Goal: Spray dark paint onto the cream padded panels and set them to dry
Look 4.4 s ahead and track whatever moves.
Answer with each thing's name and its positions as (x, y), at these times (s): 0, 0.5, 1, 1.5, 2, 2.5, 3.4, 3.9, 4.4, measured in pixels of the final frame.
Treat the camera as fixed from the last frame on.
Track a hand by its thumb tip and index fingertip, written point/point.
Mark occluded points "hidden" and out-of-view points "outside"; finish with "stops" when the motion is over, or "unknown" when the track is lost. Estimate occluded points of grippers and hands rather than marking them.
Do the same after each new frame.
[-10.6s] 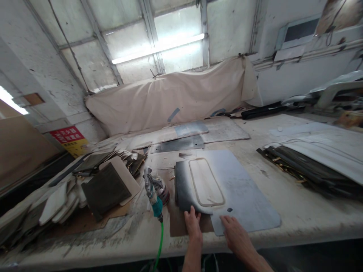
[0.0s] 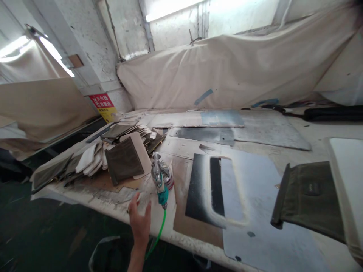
cream padded panel with olive flap: hidden hidden (287, 195) (215, 183) (223, 182) (223, 182) (225, 182) (224, 184) (225, 186)
black masking sheet: (206, 188) (207, 186) (199, 143) (202, 131) (200, 132) (201, 136) (202, 139) stops
left hand: (155, 198)/(144, 191) (208, 223)/(210, 202) (187, 129)/(187, 133) (194, 109)/(193, 113) (192, 114)/(191, 117) (193, 118)/(193, 122) (194, 124)/(193, 127) (194, 123)/(194, 126) (191, 125)/(192, 128)

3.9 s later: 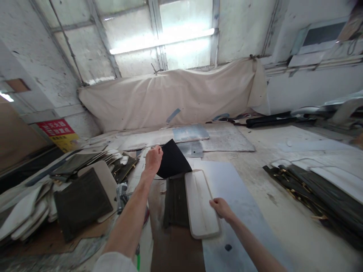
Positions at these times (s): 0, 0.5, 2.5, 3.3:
black masking sheet: (172, 160) (171, 162) (178, 205) (177, 207)
left hand: (159, 149)/(161, 151) (157, 152)/(159, 154) (178, 237)/(181, 241) (188, 250)/(184, 251)
right hand: (208, 200)/(213, 208) (211, 204)/(214, 212) (203, 190)/(202, 192) (188, 196)/(189, 193)

